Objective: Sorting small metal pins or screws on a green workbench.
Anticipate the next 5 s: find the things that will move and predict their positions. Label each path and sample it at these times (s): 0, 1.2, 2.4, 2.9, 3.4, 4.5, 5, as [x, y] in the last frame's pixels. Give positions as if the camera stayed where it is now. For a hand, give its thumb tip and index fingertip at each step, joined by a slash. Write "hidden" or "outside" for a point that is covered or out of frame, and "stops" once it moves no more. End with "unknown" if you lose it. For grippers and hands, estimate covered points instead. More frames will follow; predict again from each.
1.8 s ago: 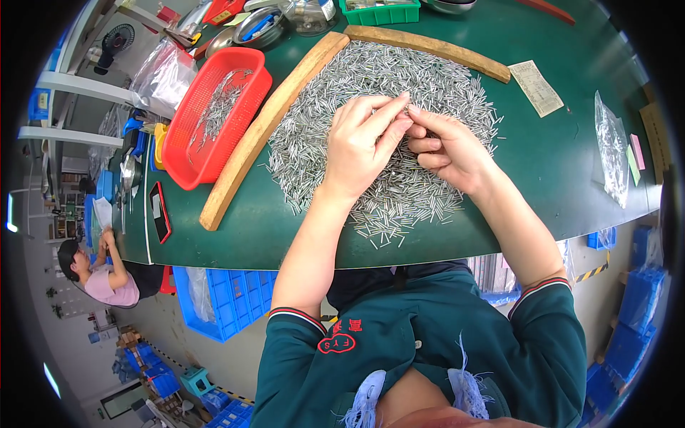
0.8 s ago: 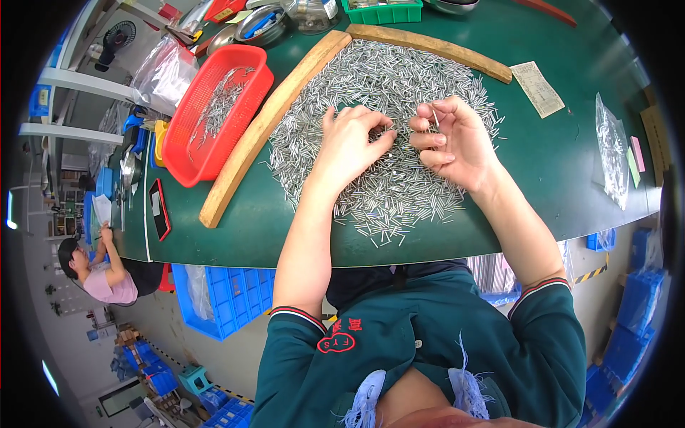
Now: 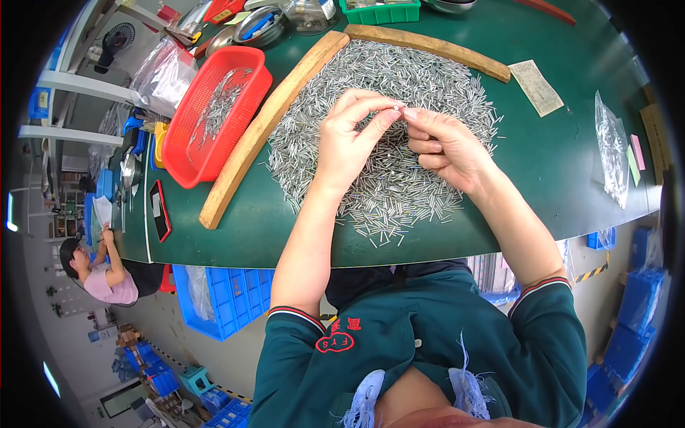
handful of small metal pins: hidden hidden hidden hidden [385, 60] hidden [353, 86]
left hand: [396, 116]/[397, 105] [402, 120]/[405, 105] [401, 122]/[392, 84] [376, 53]/[378, 50] [392, 55]/[389, 61] [414, 59]/[401, 57] [341, 61]/[364, 70]
right hand: [410, 110]/[403, 119] [410, 113]/[408, 120] [411, 109]/[395, 125] [430, 88]/[427, 117] [429, 87]/[426, 116] [513, 72]/[490, 84] [466, 66]/[446, 73]

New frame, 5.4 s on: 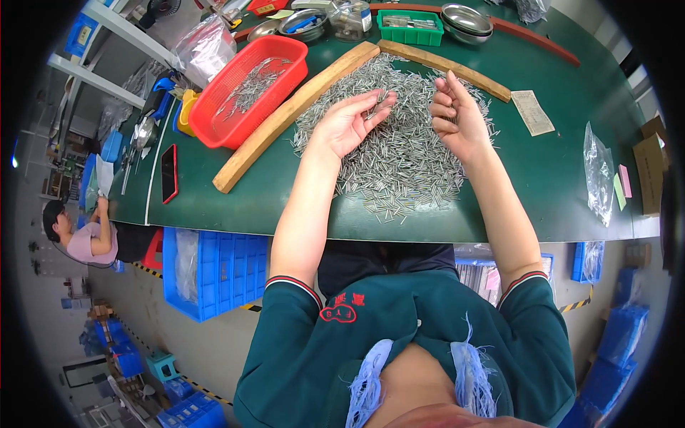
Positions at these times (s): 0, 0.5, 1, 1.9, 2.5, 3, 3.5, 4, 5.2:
handful of small metal pins: [375, 104] [378, 110] [388, 120] [397, 120] [390, 116] [385, 114] [361, 109] [376, 114] [389, 129]
small bunch of metal pins: hidden hidden hidden [416, 111] [420, 108] [424, 106] [432, 117] [438, 117] hidden
left hand: [371, 95]/[385, 92] [375, 97]/[390, 96] [393, 104]/[407, 107] [397, 103]/[421, 102] [407, 107]/[423, 103] [376, 89]/[406, 92] [353, 95]/[364, 91] [373, 94]/[387, 94] [373, 83]/[411, 101]
right hand: [453, 75]/[437, 84] [433, 99]/[417, 110] [413, 113]/[406, 119] [425, 113]/[418, 121] [418, 110]/[413, 118] [430, 104]/[421, 110] [434, 110]/[435, 120] [441, 109]/[441, 121] [403, 125]/[395, 120]

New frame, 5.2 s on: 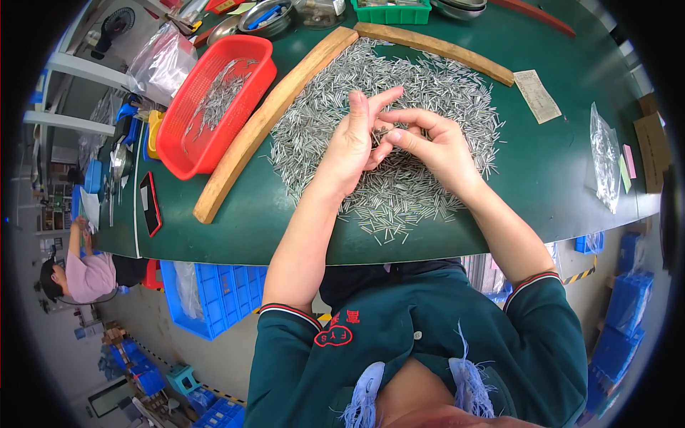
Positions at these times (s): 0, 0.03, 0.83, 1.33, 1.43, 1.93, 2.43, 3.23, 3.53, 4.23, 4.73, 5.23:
handful of small metal pins: [378, 136] [377, 137] [384, 150] [387, 144] [385, 138] [349, 115] [365, 123] [387, 142] [382, 134] [351, 114] [378, 125] [381, 132]
small bunch of metal pins: hidden hidden hidden hidden hidden hidden hidden hidden [431, 95] [449, 89] hidden hidden
left hand: [352, 84]/[400, 96] [352, 85]/[399, 96] [363, 96]/[412, 109] [361, 97]/[404, 101] [361, 91]/[406, 106] [335, 97]/[352, 93] [356, 95]/[381, 97] [362, 93]/[400, 108] [353, 90]/[400, 106] [328, 93]/[360, 92] [350, 90]/[391, 104] [341, 87]/[388, 101]
right hand: [394, 131]/[383, 123] [394, 132]/[383, 123] [393, 145]/[391, 136] [396, 139]/[398, 132] [400, 133]/[403, 125] [421, 114]/[416, 112] [419, 102]/[404, 110] [403, 130]/[404, 124] [438, 89]/[426, 99] [455, 80]/[451, 86] [425, 99]/[412, 104] [406, 128]/[398, 116]

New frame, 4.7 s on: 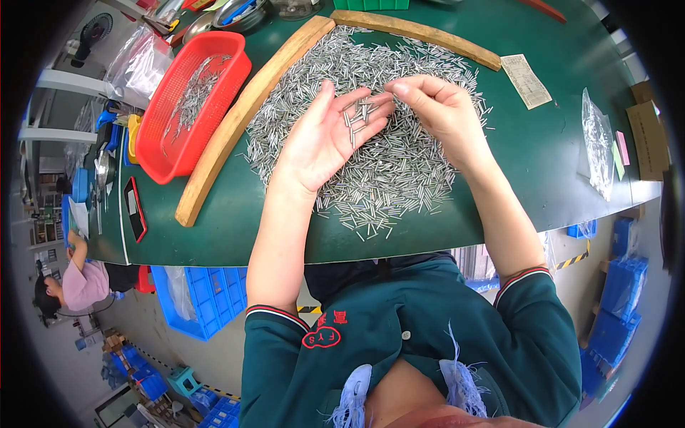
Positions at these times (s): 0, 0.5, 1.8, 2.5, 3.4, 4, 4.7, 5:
handful of small metal pins: [358, 116] [361, 122] hidden hidden hidden hidden [311, 105] [338, 109]
small bunch of metal pins: hidden hidden [387, 98] [387, 98] [389, 102] [391, 104] [399, 91] [403, 86]
left hand: [326, 80]/[370, 92] [316, 77]/[368, 89] [391, 115]/[384, 83] [385, 112]/[382, 96] [382, 109]/[388, 94] [384, 111]/[388, 97] [292, 84]/[321, 81] [324, 84]/[350, 83]
right hand: [406, 86]/[392, 92] [387, 117]/[379, 105] [396, 95]/[384, 102] [397, 94]/[397, 108] [393, 102]/[410, 119] [394, 104]/[415, 121] [406, 85]/[411, 115] [408, 84]/[393, 106]

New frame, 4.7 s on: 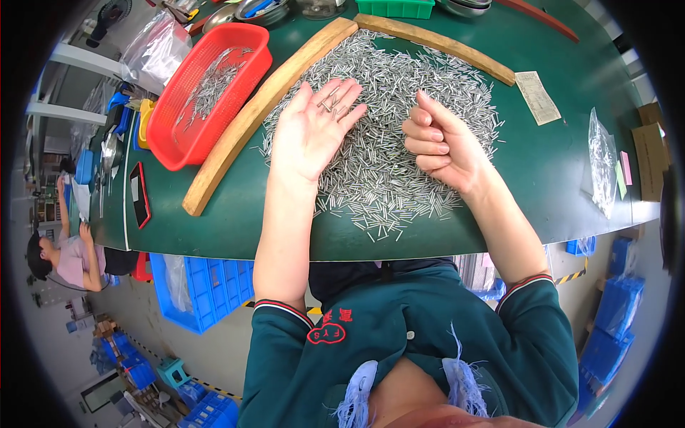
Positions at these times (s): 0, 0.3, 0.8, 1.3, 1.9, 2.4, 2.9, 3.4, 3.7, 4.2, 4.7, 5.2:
handful of small metal pins: [329, 105] [356, 111] [364, 116] [386, 121] [386, 127] [352, 111] [369, 117] [370, 116] [371, 121] [366, 114] [361, 112] [368, 113]
small bunch of metal pins: [418, 98] [422, 94] hidden hidden hidden [443, 85] [423, 101] [431, 93] [435, 88] [419, 96] [426, 93] [425, 94]
left hand: [312, 83]/[340, 83] [344, 85]/[369, 87] [323, 73]/[389, 80] [330, 79]/[403, 89] [360, 85]/[403, 91] [337, 84]/[368, 84] [356, 85]/[391, 85] [319, 76]/[387, 80] [355, 92]/[392, 88] [354, 94]/[393, 73] [347, 93]/[375, 72] [357, 100]/[375, 67]
right hand: [425, 93]/[428, 122] [427, 93]/[411, 112] [433, 91]/[413, 91] [395, 127]/[396, 115] [395, 134]/[396, 123] [449, 79]/[443, 89] [428, 92]/[425, 102] [428, 92]/[423, 116] [438, 85]/[429, 100] [433, 89]/[428, 106] stops

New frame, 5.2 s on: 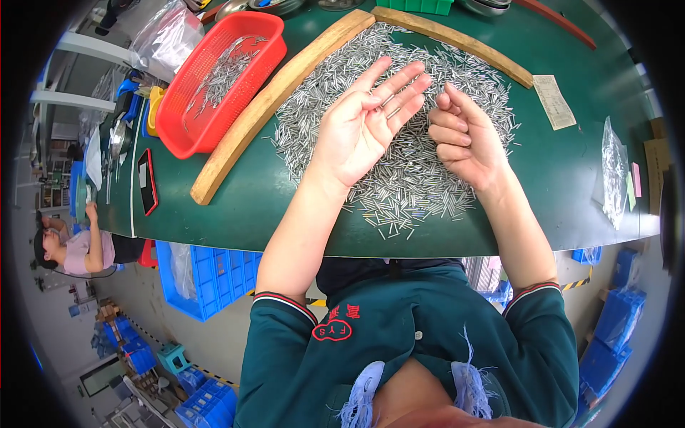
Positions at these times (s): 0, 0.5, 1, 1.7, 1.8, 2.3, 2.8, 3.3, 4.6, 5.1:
handful of small metal pins: [385, 107] [401, 112] [402, 115] [378, 99] [377, 100] [370, 106] [368, 105] [370, 106] hidden hidden
small bunch of metal pins: [444, 91] [440, 89] [440, 88] [423, 105] [413, 114] [412, 119] [411, 118] [412, 118] hidden hidden
left hand: [375, 94]/[394, 61] [413, 113]/[403, 57] [411, 113]/[406, 58] [374, 92]/[379, 51] [369, 91]/[377, 52] [359, 112]/[406, 62] [358, 116]/[410, 62] [367, 114]/[390, 52] [338, 70]/[347, 48] [345, 44]/[366, 32]
right hand: [453, 87]/[446, 102] [453, 88]/[444, 102] [452, 88]/[443, 103] [430, 102]/[414, 118] [424, 109]/[407, 126] [419, 115]/[405, 135] [417, 114]/[405, 135] [419, 114]/[405, 135] [454, 78]/[465, 110] [447, 75]/[455, 111]

